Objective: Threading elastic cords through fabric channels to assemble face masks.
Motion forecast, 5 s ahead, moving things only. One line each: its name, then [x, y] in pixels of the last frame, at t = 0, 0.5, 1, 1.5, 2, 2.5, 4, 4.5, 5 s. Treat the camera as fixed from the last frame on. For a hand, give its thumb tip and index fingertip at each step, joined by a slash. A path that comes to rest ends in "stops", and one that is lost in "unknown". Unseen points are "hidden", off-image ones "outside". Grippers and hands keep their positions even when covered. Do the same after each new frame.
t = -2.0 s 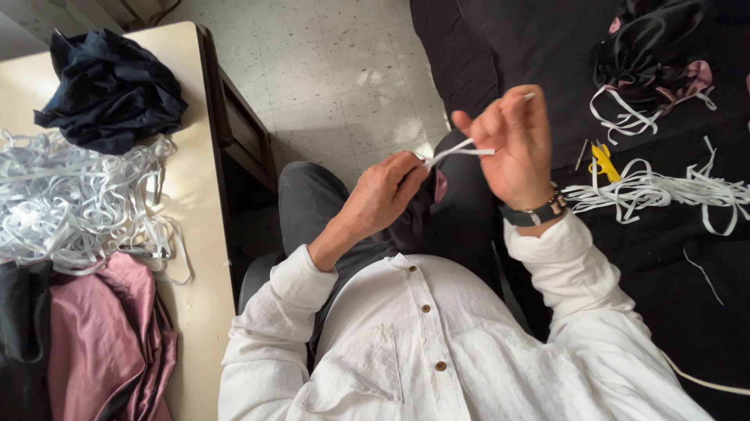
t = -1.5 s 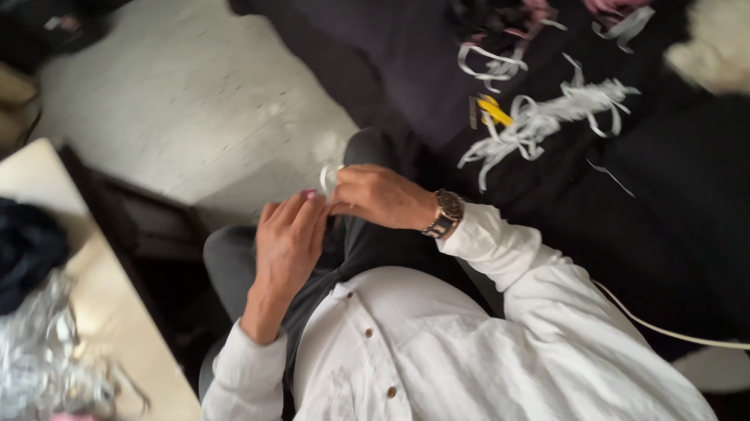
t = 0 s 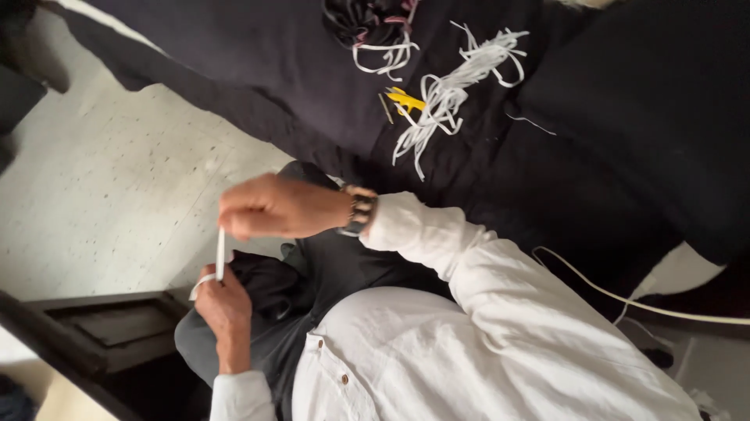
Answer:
gathered black and pink satin mask: [258, 284] [245, 292] [204, 307] [172, 322] [180, 298] [192, 269] [255, 259] [321, 111] hidden
white elastic cord: [220, 253] [241, 257] [227, 254] [237, 261] [237, 237] [286, 256] [274, 240] [353, 68] hidden
left hand: [228, 264]/[228, 260] [243, 257]/[243, 256] [244, 258]/[235, 249] [217, 261]/[204, 248] [209, 259]/[195, 253] [218, 250]/[212, 243] [240, 252]/[247, 226] [252, 258]/[259, 250] [247, 260]/[254, 253]
right hand: [226, 225]/[243, 231] [258, 234]/[256, 232] [251, 271]/[200, 269] [251, 262]/[240, 254] [270, 223]/[271, 236] [320, 270]/[328, 285] [299, 244]/[271, 222] [359, 87]/[363, 86] [397, 85]/[398, 85]

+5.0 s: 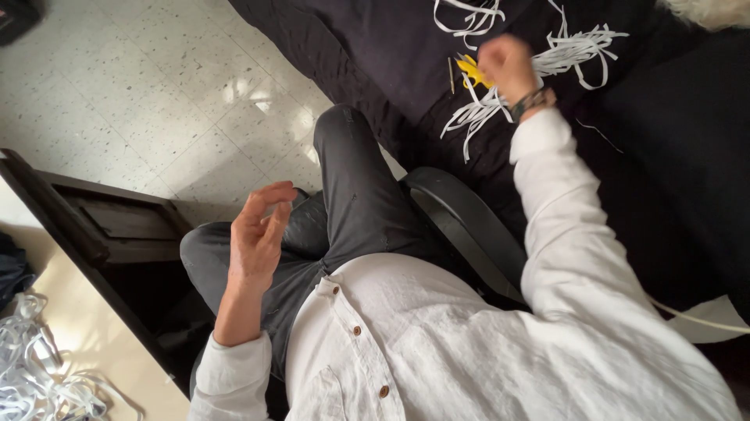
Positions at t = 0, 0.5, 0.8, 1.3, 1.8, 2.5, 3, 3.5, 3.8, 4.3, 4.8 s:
white elastic cord: hidden [493, 61] [578, 45] [279, 180] [260, 209] [214, 237] [233, 242] [230, 222] [233, 221] [237, 218] [250, 201]
metal threading needle: [451, 75] [451, 75] [451, 75] [451, 75] [451, 75] [454, 84] [384, 120] [223, 205] [229, 208] [233, 210] [237, 209]
left hand: [287, 203]/[293, 196] [293, 211]/[301, 204] [292, 210]/[298, 201] [287, 206]/[279, 178] [176, 226]/[196, 202] [196, 197]/[213, 194] [207, 191]/[220, 175] [240, 198]/[249, 189] [242, 200]/[254, 192] [252, 204]/[256, 194] [252, 200]/[253, 193]
right hand: [479, 54]/[480, 53] [496, 69]/[496, 73] outside [294, 183]/[286, 178] [351, 117]/[345, 106] [456, 81]/[455, 75] [312, 104]/[296, 94] [239, 198]/[225, 182] [248, 202]/[226, 192] [251, 201]/[235, 193] [253, 204]/[240, 195]

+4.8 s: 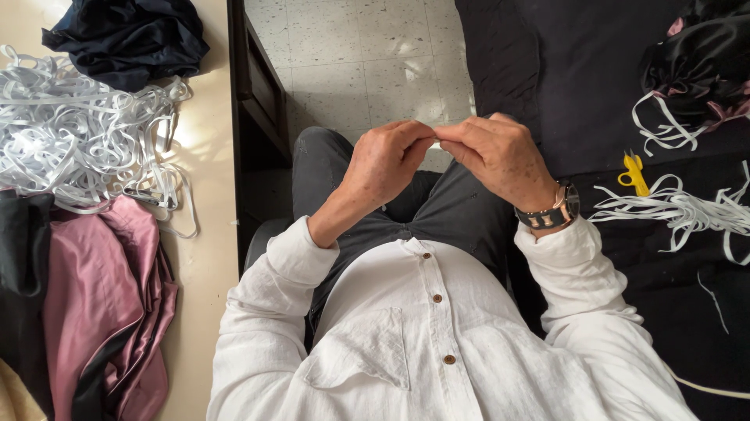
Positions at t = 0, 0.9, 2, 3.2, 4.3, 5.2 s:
white elastic cord: [431, 141] [437, 136] [424, 185] [434, 184] [429, 190] [426, 192]
metal threading needle: [439, 140] [460, 136] hidden [418, 116] [407, 155] [405, 159]
flat black and pink satin mask piece: [23, 275] [23, 275] [23, 275] [23, 275] outside [73, 258]
left hand: [427, 141]/[431, 136] [428, 142]/[427, 141] [441, 149]/[445, 133] [393, 100]/[400, 93] [48, 245]/[15, 252] [15, 261]/outside
right hand: [439, 145]/[438, 131] [444, 131]/[446, 126] [453, 145]/[449, 146] [446, 131]/[433, 132] [443, 151]/[444, 159] [443, 156]/[441, 160]

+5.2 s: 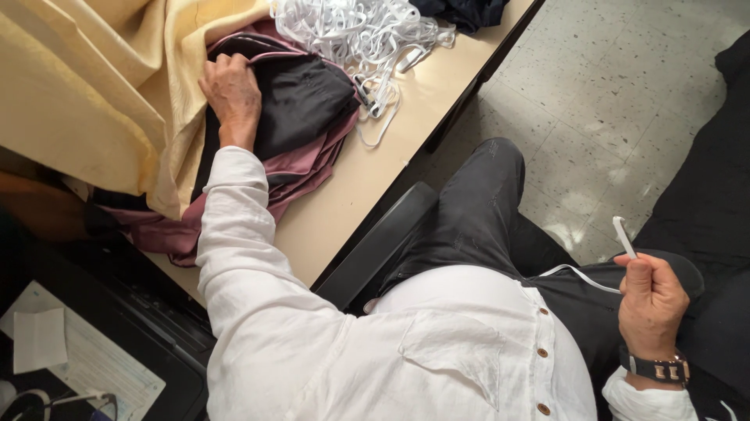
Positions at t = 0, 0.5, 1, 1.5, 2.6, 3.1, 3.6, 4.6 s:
white elastic cord: [584, 275] [592, 279] [600, 281] [623, 285] [687, 310] [688, 320] [674, 337] [687, 317]
metal threading needle: [626, 240] [625, 240] [635, 238] [719, 246] [724, 286] [709, 301] [711, 288] [702, 294]
flat black and pink satin mask piece: [293, 99] [311, 32] [415, 53] hidden outside outside outside outside
left hand: [250, 69]/[243, 60] outside unknown
right hand: [636, 261]/[620, 262] [639, 261]/[623, 260] [649, 261]/[631, 259] [722, 270]/[689, 268] [739, 312]/[700, 299] [730, 322]/[702, 308] [742, 315]/[720, 301] [726, 312]/[732, 308]

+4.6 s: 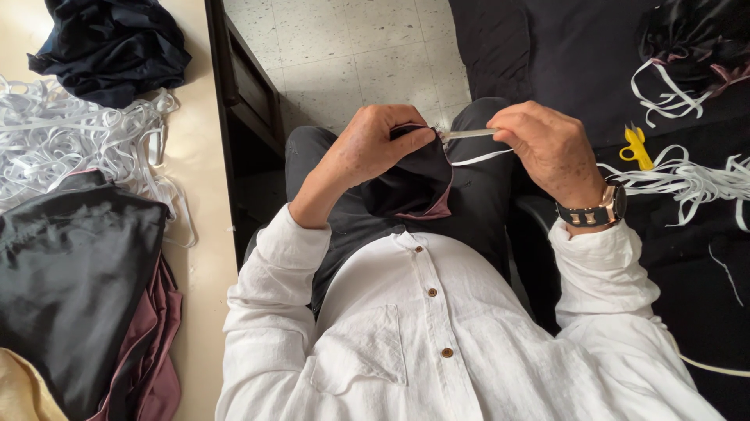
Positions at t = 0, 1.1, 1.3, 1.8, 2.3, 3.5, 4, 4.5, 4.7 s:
white elastic cord: [478, 158] [471, 161] [473, 160] [457, 156] [466, 153] [491, 111] [489, 117] [483, 126] [486, 127]
metal threading needle: [471, 133] [463, 150] [464, 145] [455, 147] hidden hidden hidden hidden hidden
flat black and pink satin mask piece: [412, 178] [411, 180] [411, 177] [421, 187] [436, 186] [455, 157] [452, 156] [450, 161] [449, 162]
left hand: [430, 136]/[425, 137] [437, 137]/[429, 142] [443, 132]/[434, 139] [440, 148]/[435, 143] [462, 144]/[455, 142] [448, 150]/[455, 143] [439, 131]/[447, 148] [441, 132]/[452, 136] [449, 145]/[456, 131]
right hand: [491, 133]/[496, 124] [474, 146]/[481, 135] [470, 146]/[475, 135] [468, 144]/[458, 143] [481, 137]/[463, 143] [510, 96]/[496, 103] [505, 103]/[493, 108] [491, 119]/[487, 116] [495, 121]/[490, 118]

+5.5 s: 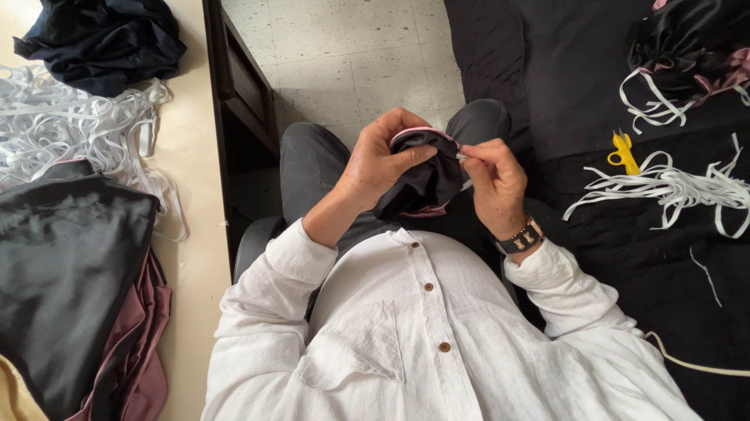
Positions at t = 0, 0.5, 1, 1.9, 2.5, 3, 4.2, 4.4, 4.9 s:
white elastic cord: [464, 170] [464, 145] [473, 128] [466, 130] [461, 152] [489, 126] [481, 134] [476, 136] hidden
flat black and pink satin mask piece: [428, 175] [434, 174] [435, 162] [440, 171] [433, 179] [440, 157] [442, 160] [439, 169] [424, 181]
left hand: [435, 148]/[431, 138] [436, 141]/[430, 139] [411, 129]/[422, 131] [437, 156]/[436, 147] [445, 153]/[437, 156] [414, 124]/[419, 140] [430, 137]/[427, 132] [434, 147]/[428, 135] [433, 166]/[437, 156]
right hand: [465, 158]/[467, 152] [470, 143]/[461, 144] [481, 121]/[480, 123] [471, 127]/[470, 126] [466, 153]/[467, 148] [495, 127]/[492, 126] [485, 136]/[485, 131] [483, 136]/[482, 133] [457, 158]/[459, 153]

